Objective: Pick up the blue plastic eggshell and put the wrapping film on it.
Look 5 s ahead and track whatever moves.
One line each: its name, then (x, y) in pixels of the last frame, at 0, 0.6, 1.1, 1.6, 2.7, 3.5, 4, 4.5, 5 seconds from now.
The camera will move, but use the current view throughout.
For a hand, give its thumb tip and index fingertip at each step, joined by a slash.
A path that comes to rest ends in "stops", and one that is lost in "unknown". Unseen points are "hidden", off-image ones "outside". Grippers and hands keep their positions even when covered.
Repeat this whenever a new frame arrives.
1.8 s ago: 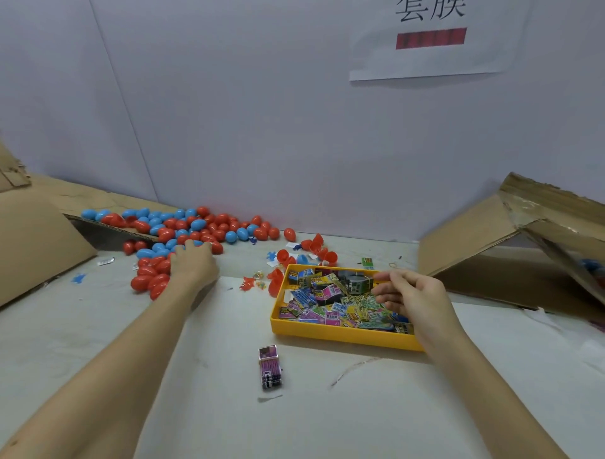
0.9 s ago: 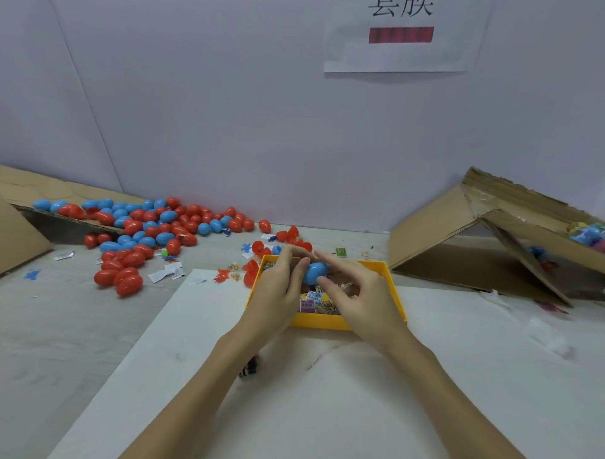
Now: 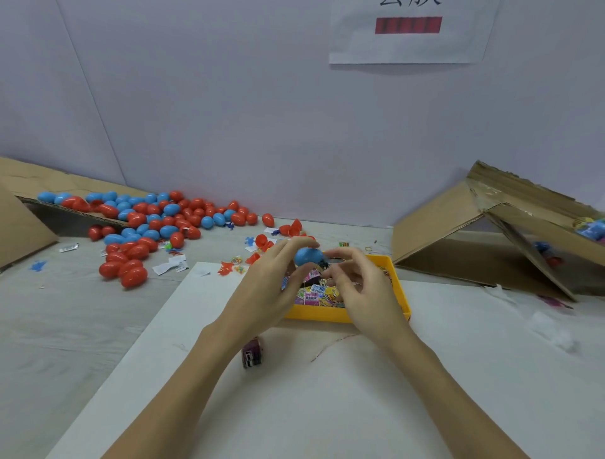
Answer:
blue plastic egg: (308, 256) (284, 275) (299, 270) (290, 262) (295, 257) (321, 274) (319, 267) (318, 262) (312, 259)
pink-purple wrapping film: hidden (319, 280) (324, 273) (324, 281) (323, 272) (341, 273) (334, 261) (332, 257) (338, 261)
left hand: (312, 266)/(317, 244) (308, 262)/(309, 252) (320, 274)/(320, 270) (322, 289)/(308, 286) (318, 279)/(314, 271) (328, 282)/(324, 263) (328, 277)/(328, 251) (322, 273)/(317, 249) (313, 261)/(318, 246)
right hand: (332, 265)/(326, 256) (326, 278)/(320, 274) (321, 282)/(325, 245) (330, 273)/(327, 273) (324, 275)/(327, 259) (346, 257)/(341, 267) (333, 268)/(333, 260) (332, 260)/(335, 254) (338, 260)/(338, 256)

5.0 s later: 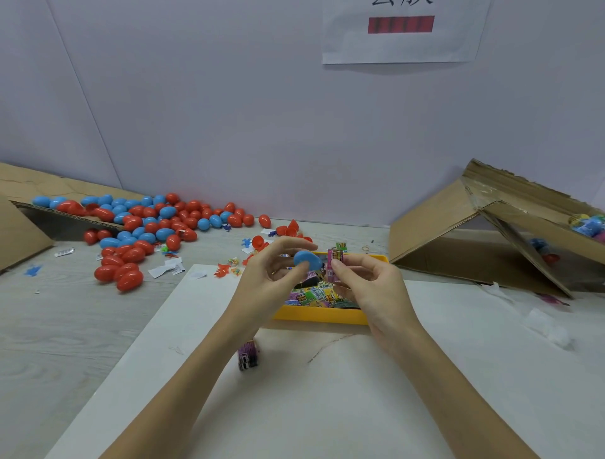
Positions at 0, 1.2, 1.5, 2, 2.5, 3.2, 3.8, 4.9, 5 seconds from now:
pink-purple wrapping film: (334, 261) (337, 261) (331, 264) (324, 269) (328, 256) (328, 256) (321, 270) (316, 273) (317, 273)
left hand: (308, 262)/(313, 246) (311, 266)/(320, 254) (316, 270)/(316, 251) (316, 275)/(313, 250) (316, 275)/(303, 246) (315, 275)/(311, 250) (320, 268)/(319, 236) (322, 278)/(323, 247) (317, 278)/(319, 251)
right hand: (334, 260)/(334, 256) (344, 256)/(342, 258) (339, 258)/(334, 263) (335, 260)/(329, 261) (330, 263)/(333, 253) (331, 263)/(331, 252) (324, 260)/(311, 261) (322, 260)/(309, 263) (315, 264)/(312, 262)

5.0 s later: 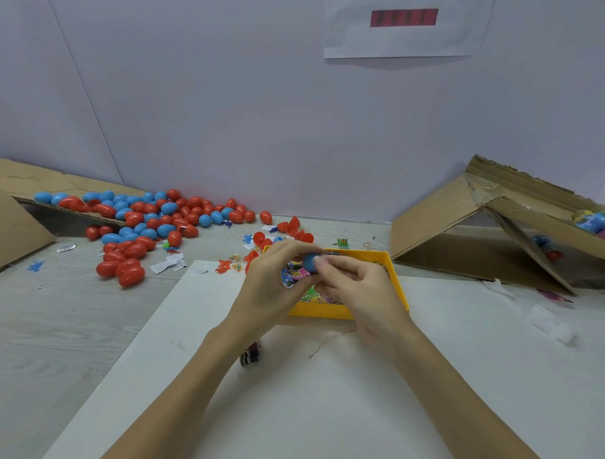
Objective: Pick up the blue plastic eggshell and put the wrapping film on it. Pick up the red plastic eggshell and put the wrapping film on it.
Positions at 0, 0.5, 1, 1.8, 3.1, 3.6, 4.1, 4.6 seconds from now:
blue plastic egg: (311, 263) (317, 268) (325, 268) (328, 274) (430, 184) (575, 204) stops
pink-purple wrapping film: (319, 269) (326, 269) (330, 268) (326, 276) (432, 181) (577, 207) stops
left hand: (318, 273)/(321, 246) (319, 285)/(322, 259) (321, 283)/(318, 262) (327, 289)/(323, 269) (301, 258)/(304, 249) (285, 259)/(288, 256) (209, 235)/(204, 220) (222, 225)/(213, 212)
right hand: (317, 260)/(314, 258) (306, 269)/(322, 261) (308, 270)/(330, 260) (304, 272)/(332, 267) (429, 195)/(408, 193) (366, 250)/(352, 260) (361, 253)/(349, 264) (364, 250)/(352, 260)

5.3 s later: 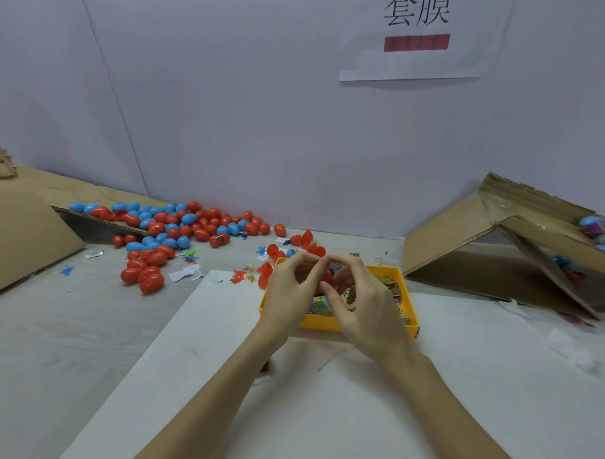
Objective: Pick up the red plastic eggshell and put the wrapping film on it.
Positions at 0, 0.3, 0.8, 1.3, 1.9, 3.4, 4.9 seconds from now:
red plastic egg: (327, 277) (327, 274) (334, 276) (309, 261) (317, 272) (310, 283) (304, 276)
yellow wrapping film: hidden hidden hidden hidden (345, 294) (333, 279) (335, 279)
left hand: (327, 257)/(331, 261) (317, 252)/(334, 264) (338, 281)/(337, 255) (312, 260)/(314, 248) (323, 273)/(323, 258) (332, 274)/(335, 279) (331, 269)/(329, 269)
right hand: (322, 285)/(329, 258) (328, 281)/(330, 266) (340, 272)/(341, 280) (353, 290)/(351, 286) (353, 288)/(353, 287) (332, 282)/(333, 275) (340, 271)/(336, 265)

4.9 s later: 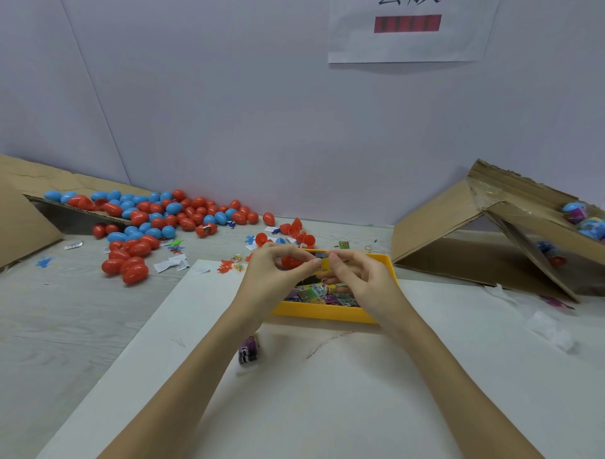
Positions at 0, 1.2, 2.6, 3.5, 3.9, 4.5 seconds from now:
red plastic egg: (292, 262) (317, 265) (320, 262) (320, 257) (324, 253) (323, 246)
yellow wrapping film: (324, 266) (336, 272) (334, 256) (337, 256) (336, 260) (328, 257)
left hand: (320, 256)/(318, 257) (322, 266)/(321, 248) (320, 262)/(320, 244) (332, 271)/(322, 239) (322, 265)/(324, 231) (319, 252)/(328, 223)
right hand: (330, 258)/(325, 253) (343, 259)/(335, 270) (332, 263)/(335, 251) (333, 262)/(336, 252) (339, 252)/(336, 251) (332, 247)/(315, 248)

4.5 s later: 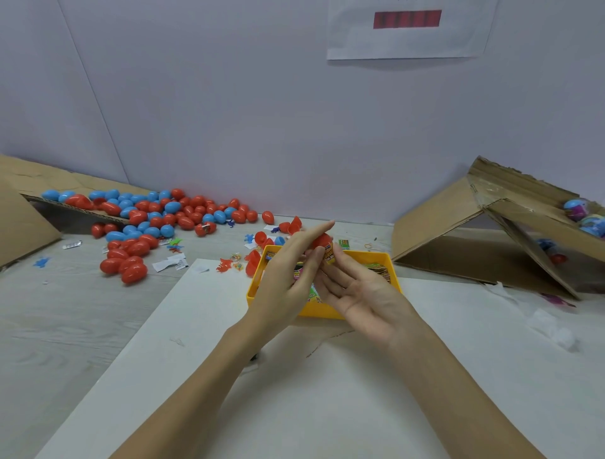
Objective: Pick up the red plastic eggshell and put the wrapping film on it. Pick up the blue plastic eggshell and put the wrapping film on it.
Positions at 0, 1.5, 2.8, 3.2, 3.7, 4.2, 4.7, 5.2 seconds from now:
red plastic egg: (322, 244) (332, 251) (321, 250) (324, 249) (323, 262) (325, 259) (322, 263) (580, 215)
yellow wrapping film: (327, 256) (333, 260) (328, 250) (325, 252) (329, 260) (333, 259) (330, 263) (583, 213)
left hand: (319, 250)/(328, 221) (324, 254)/(336, 232) (322, 251)/(328, 237) (332, 257)/(328, 241) (330, 271)/(330, 247) (323, 269)/(327, 241) (322, 273)/(327, 247) (311, 257)/(313, 257)
right hand: (332, 245)/(315, 247) (334, 243)/(320, 248) (338, 247)/(325, 250) (339, 251)/(316, 262) (338, 254)/(334, 252) (341, 255)/(332, 252) (333, 265)/(331, 257) (430, 204)/(410, 198)

